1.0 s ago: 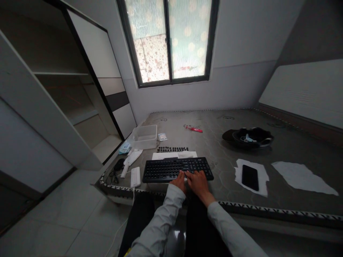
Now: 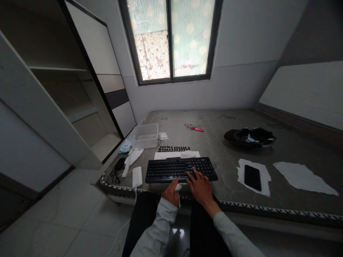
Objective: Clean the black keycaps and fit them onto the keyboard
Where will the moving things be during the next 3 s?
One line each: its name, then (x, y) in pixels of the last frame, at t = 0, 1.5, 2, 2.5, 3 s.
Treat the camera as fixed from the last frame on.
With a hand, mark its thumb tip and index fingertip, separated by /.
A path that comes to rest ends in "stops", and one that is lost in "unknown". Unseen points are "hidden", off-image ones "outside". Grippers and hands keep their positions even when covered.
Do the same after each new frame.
right hand: (190, 180)/(188, 172) (195, 169)/(191, 168) (193, 177)/(189, 171) (192, 178)/(188, 172) (201, 169)/(201, 166)

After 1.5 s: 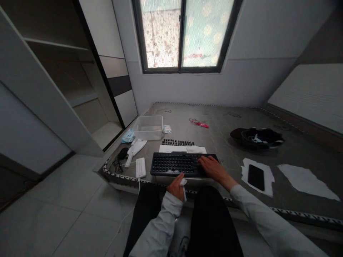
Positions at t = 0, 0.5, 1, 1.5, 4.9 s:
left hand: (179, 186)/(184, 175) (179, 186)/(184, 175) (179, 185)/(184, 175) (179, 185)/(183, 174) (168, 177)/(169, 173)
right hand: (203, 165)/(198, 163) (200, 173)/(196, 167) (200, 174)/(195, 168) (210, 166)/(209, 162) (191, 181)/(190, 181)

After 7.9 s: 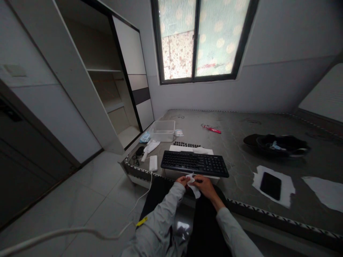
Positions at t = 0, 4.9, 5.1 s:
white cleaning wipe: (192, 183) (191, 175) (191, 173)
left hand: (191, 177)/(189, 180) (190, 173)/(189, 172) (190, 172)/(189, 170)
right hand: (190, 182)/(190, 182) (196, 169)/(197, 167) (196, 164)/(197, 162)

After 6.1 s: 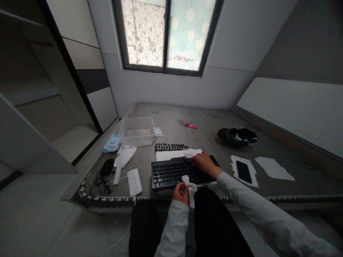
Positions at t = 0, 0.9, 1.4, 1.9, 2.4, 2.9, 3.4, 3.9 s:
right hand: (193, 164)/(192, 163) (194, 167)/(190, 165) (195, 166)/(190, 164) (195, 167)/(190, 164) (196, 170)/(190, 164) (195, 169)/(190, 164) (194, 168)/(190, 166) (199, 165)/(194, 161)

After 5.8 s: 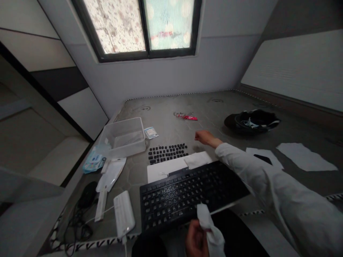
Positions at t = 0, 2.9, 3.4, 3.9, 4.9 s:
black keycap: (195, 139) (204, 232) (210, 229) (201, 234) (199, 237)
right hand: (196, 139)/(196, 139) (203, 242)/(197, 228) (206, 235)/(205, 224) (203, 241)/(196, 230) (198, 245)/(195, 233)

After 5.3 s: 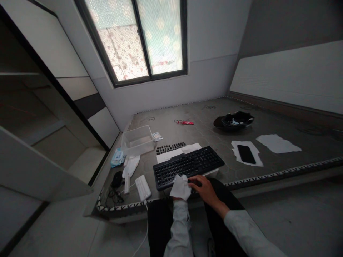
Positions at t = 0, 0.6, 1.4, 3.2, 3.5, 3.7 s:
black keycap: (190, 181) (197, 172) hidden hidden hidden hidden
right hand: (189, 184)/(189, 181) (195, 174)/(196, 171) (194, 162)/(191, 160) stops

